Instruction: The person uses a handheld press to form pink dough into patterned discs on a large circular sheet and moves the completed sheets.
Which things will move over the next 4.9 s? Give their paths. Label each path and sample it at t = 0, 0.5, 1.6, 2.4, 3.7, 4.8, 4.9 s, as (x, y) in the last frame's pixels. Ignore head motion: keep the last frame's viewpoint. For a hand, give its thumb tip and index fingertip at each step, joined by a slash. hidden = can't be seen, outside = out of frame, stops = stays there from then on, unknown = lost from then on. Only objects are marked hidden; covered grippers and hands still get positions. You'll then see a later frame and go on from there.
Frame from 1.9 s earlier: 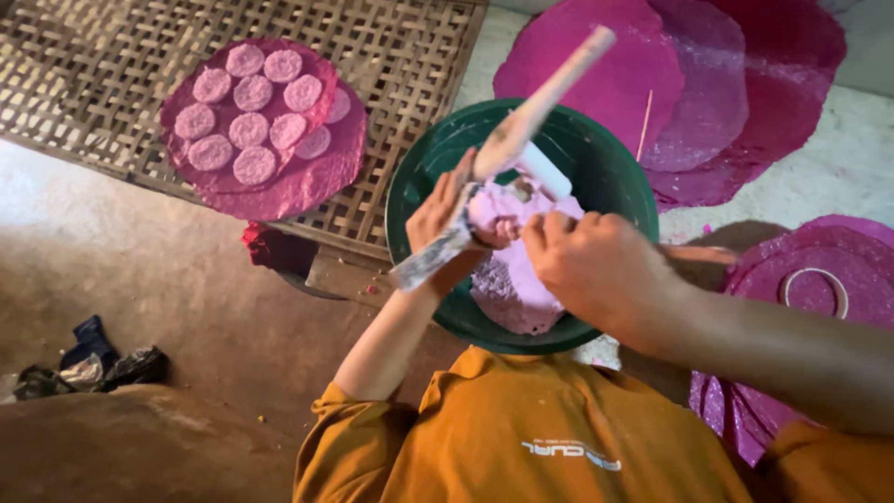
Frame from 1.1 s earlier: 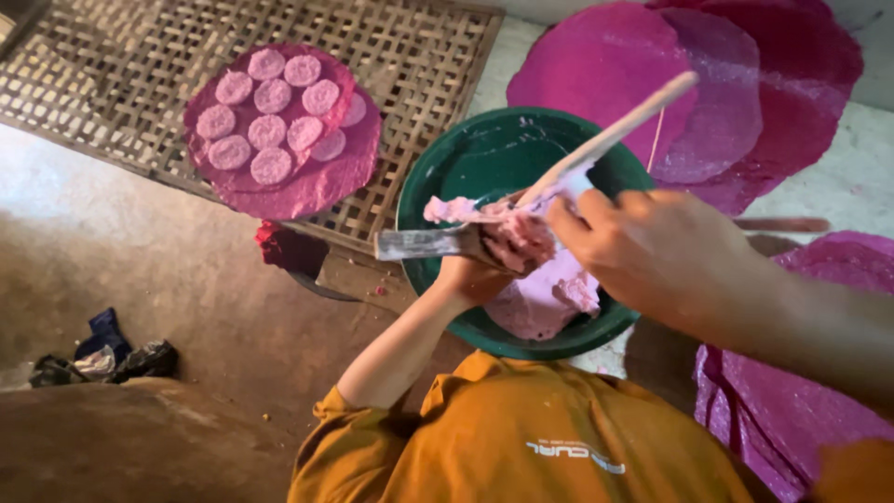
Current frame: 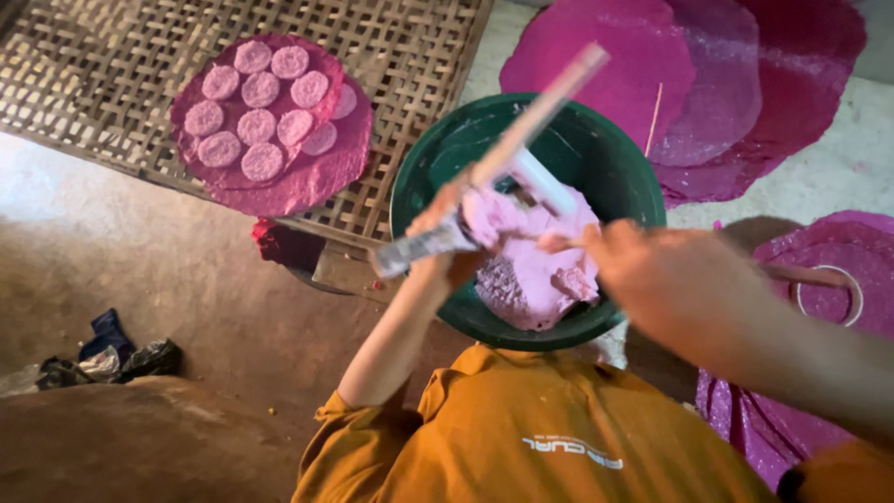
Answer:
wooden press base with brass cylinder: (458, 235) (441, 199) (384, 188) (553, 277) outside (882, 359) (814, 363)
wooden press handle with white plunger: (510, 147) (462, 101) (388, 92) (586, 161) outside outside (873, 401)
long dough spatula: (670, 260) (548, 281) (676, 305) hidden (578, 209) stops
left hand: (498, 223)/(472, 161) (478, 181)/(458, 139) (427, 202)/(423, 182) (615, 300)/(611, 260) outside (846, 310)/(835, 266) (861, 240)/(888, 242)
right hand: (630, 265)/(599, 235) (564, 290)/(557, 258) (687, 306)/(667, 295) (656, 237)/(655, 213) outside outside/(880, 424) outside/(817, 446)

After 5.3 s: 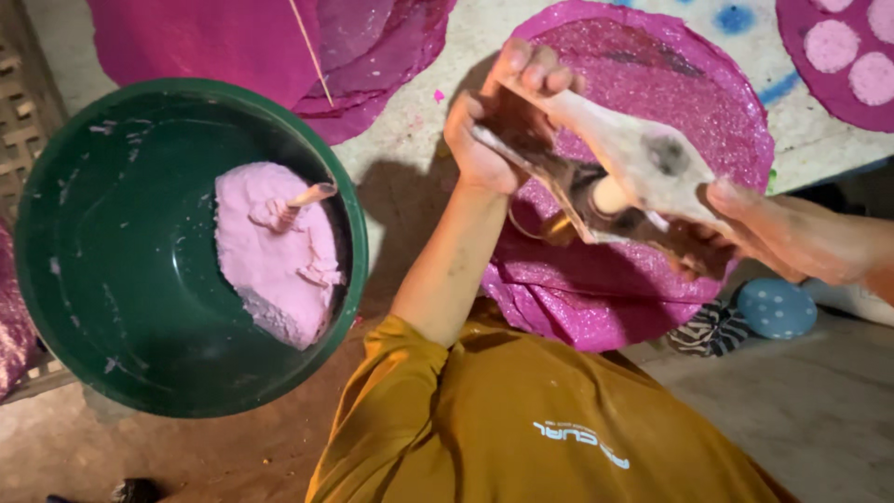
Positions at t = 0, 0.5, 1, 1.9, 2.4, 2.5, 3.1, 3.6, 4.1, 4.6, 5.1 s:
wooden press base with brass cylinder: (576, 203) (556, 201) (543, 176) (570, 155) (766, 144) (767, 142) (583, 149) (541, 153) (541, 122) (563, 116) (592, 113)
wooden press handle with white plunger: (650, 161) (603, 170) (586, 156) (630, 148) (862, 155) (861, 158) (625, 106) (573, 114) (563, 93) (589, 86) (624, 84)
white ring mold: (538, 212) (538, 212) (538, 212) (538, 212) (550, 187) (557, 146) hidden hidden (545, 144) stops
left hand: (482, 105)/(511, 78) (435, 101)/(474, 103) (438, 58)/(471, 69) (488, 55)/(517, 49) (542, 233)/(545, 127) (548, 199)/(542, 91) outside/(526, 11) (461, 38)/(475, 57) outside/(467, 22) outside/(503, 9) (512, 72)/(539, 90)
right hand: (705, 190)/(688, 239) (648, 197)/(655, 252) (628, 196)/(628, 230) (668, 187)/(640, 206) (891, 237)/(772, 160) outside/(776, 162) (670, 130)/(649, 188) (615, 137)/(635, 180) (592, 124)/(597, 127) (626, 110)/(625, 113) (664, 125)/(650, 146)

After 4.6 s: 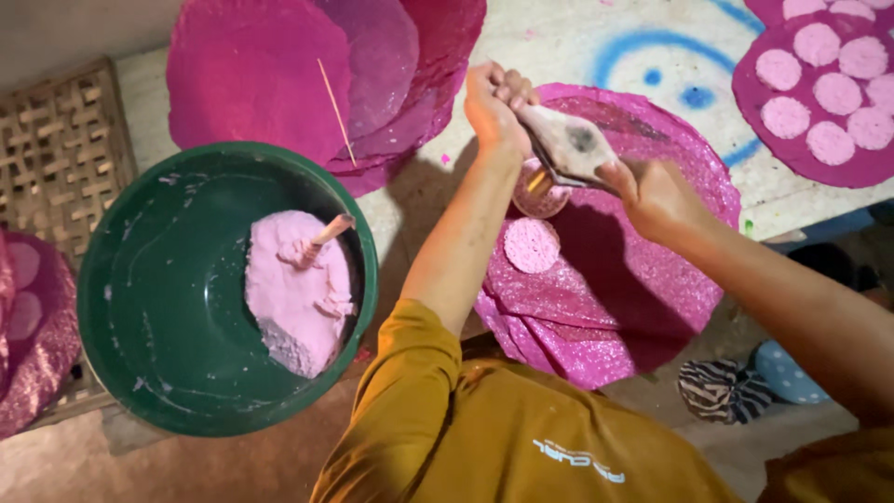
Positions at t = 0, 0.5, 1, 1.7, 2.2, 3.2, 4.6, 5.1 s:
wooden press base with brass cylinder: (552, 168) (578, 165) (694, 177) (773, 251) (784, 256) (782, 257) (770, 252) (760, 230)
wooden press handle with white plunger: (573, 142) (604, 141) (732, 170) (811, 251) (823, 255) (822, 258) (807, 252) (802, 210)
white ring mold: (541, 190) (541, 190) (541, 188) (532, 191) (524, 190) (524, 190) (542, 165) (590, 139)
left hand: (493, 66)/(498, 83) (508, 133)/(533, 148) (527, 187)/(535, 182) (560, 199)/(556, 185) (529, 195)/(529, 191) (550, 223)/(536, 160) (568, 204)/(551, 127) (608, 237)/(681, 164)
right hand: (604, 161)/(606, 165) (640, 175)/(633, 193) (740, 240)/(678, 226) (805, 307)/(741, 275) (816, 309)/(759, 285) (815, 313)/(758, 275) (798, 307)/(743, 283) (792, 327)/(736, 273)

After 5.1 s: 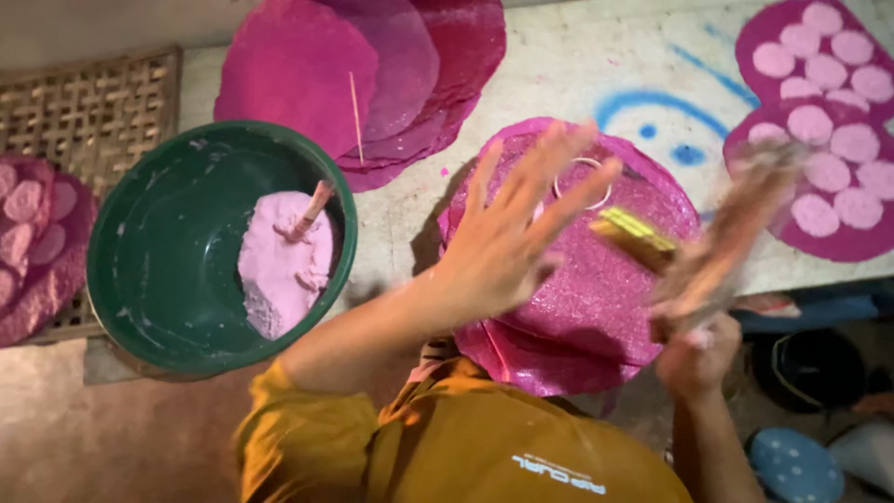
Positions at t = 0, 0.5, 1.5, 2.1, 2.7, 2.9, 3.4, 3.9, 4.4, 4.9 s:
wooden press base with brass cylinder: (684, 265) (381, 460) (96, 356) (73, 341) (157, 327) (147, 324) (66, 309) (123, 277) (141, 299) (132, 315)
wooden press handle with white plunger: (719, 251) (415, 447) (103, 264) (61, 249) (208, 257) (193, 246) (58, 215) (101, 181) (171, 212) (177, 238)
long dough spatula: (311, 210) (311, 210) (310, 251) (327, 282) (260, 314) (276, 291) (267, 258) (299, 263) (338, 244) (334, 258)
left hand: (548, 248)/(587, 178) (407, 429)/(425, 409) (133, 331)/(109, 304) (106, 317)/(34, 295) (197, 338)/(188, 331) (174, 327)/(153, 289) (85, 296)/(66, 255) (158, 276)/(117, 248) (169, 299)/(126, 241) (150, 307)/(141, 278)
right hand: (697, 350)/(669, 306) (453, 445)/(435, 366) (306, 255)/(310, 248) (276, 291)/(255, 285) (218, 341)/(181, 316) (232, 312)/(205, 285) (196, 302)/(171, 266) (248, 294)/(241, 266) (226, 286)/(234, 278) (191, 316)/(187, 295)

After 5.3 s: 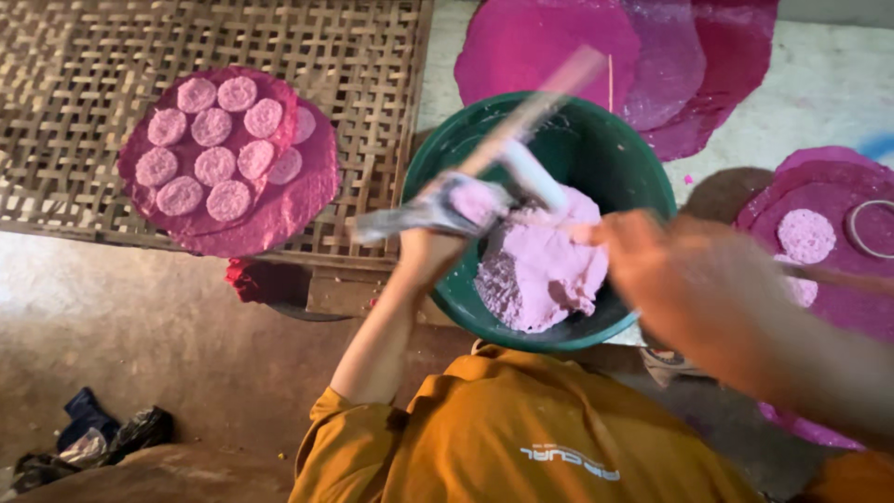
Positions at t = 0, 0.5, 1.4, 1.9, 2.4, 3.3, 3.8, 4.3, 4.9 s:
wooden press base with brass cylinder: (454, 207) (463, 192) (631, 297) (776, 356) outside outside (883, 320) (887, 282) (827, 265)
wooden press handle with white plunger: (506, 140) (499, 102) (839, 250) outside outside outside outside outside (869, 240)
long dough spatula: (670, 249) (566, 246) (526, 265) stops
white ring mold: (874, 229) (874, 229) (874, 229) (874, 229) (874, 229) (832, 244) (865, 254) stops
round magenta mesh sheet: (838, 279) (838, 279) (838, 279) (838, 279) (893, 305) (856, 288) stops
left hand: (479, 206)/(468, 180) (505, 197)/(479, 153) (643, 338)/(664, 318) (839, 417)/(840, 397) (815, 221)/(797, 189) (792, 285)/(806, 259) (855, 225)/(883, 206) (837, 183)/(851, 161) (740, 164)/(762, 165)
right hand: (645, 263)/(612, 232) (583, 271)/(566, 244) (860, 283)/(833, 195) (840, 428)/outside outside outside outside/(887, 373) outside outside/(875, 293)

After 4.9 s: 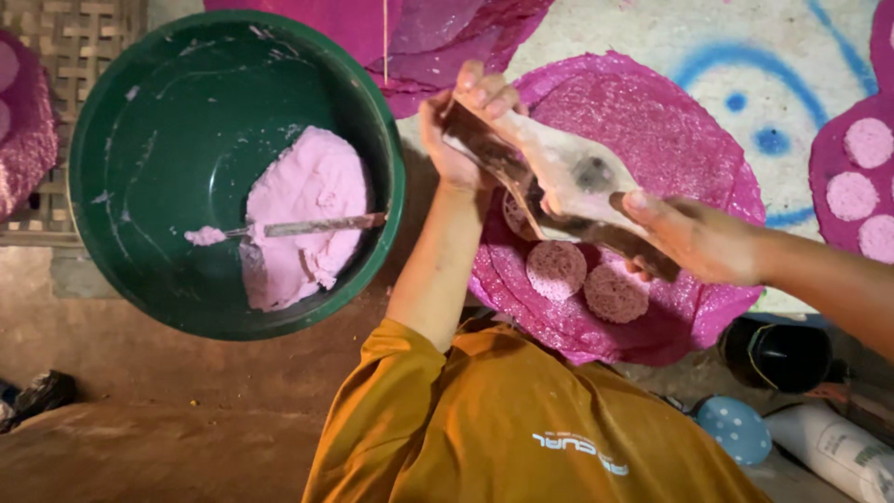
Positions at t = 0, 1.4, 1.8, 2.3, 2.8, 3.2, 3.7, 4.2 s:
wooden press base with brass cylinder: (545, 203) (724, 175) (802, 235) (800, 249) (808, 231) (843, 267) (821, 248) (626, 230)
wooden press handle with white plunger: (580, 170) (809, 208) (865, 291) (862, 310) (873, 295) (890, 339) (880, 315) (681, 231)
white ring mold: (528, 212) (563, 200) (643, 162) (665, 180) (665, 180) (436, 88) (572, 188) (578, 208)
pink patterned dough disc: (525, 214) (525, 214) (525, 214) (529, 186) hidden hidden hidden hidden
left hand: (440, 94)/(462, 94) (543, 239)/(569, 146) (577, 197)/(606, 110) (536, 200)/(555, 179) (561, 197)/(592, 170) (477, 140)/(475, 138) (543, 218)/(557, 213) (582, 185)/(599, 127)
right hand: (628, 197)/(611, 217) (822, 263)/(699, 230) (859, 346)/(751, 277) (849, 367)/(753, 293) (857, 358)/(770, 278) (874, 370)/(868, 287) (864, 371)/(770, 285) (722, 286)/(640, 285)

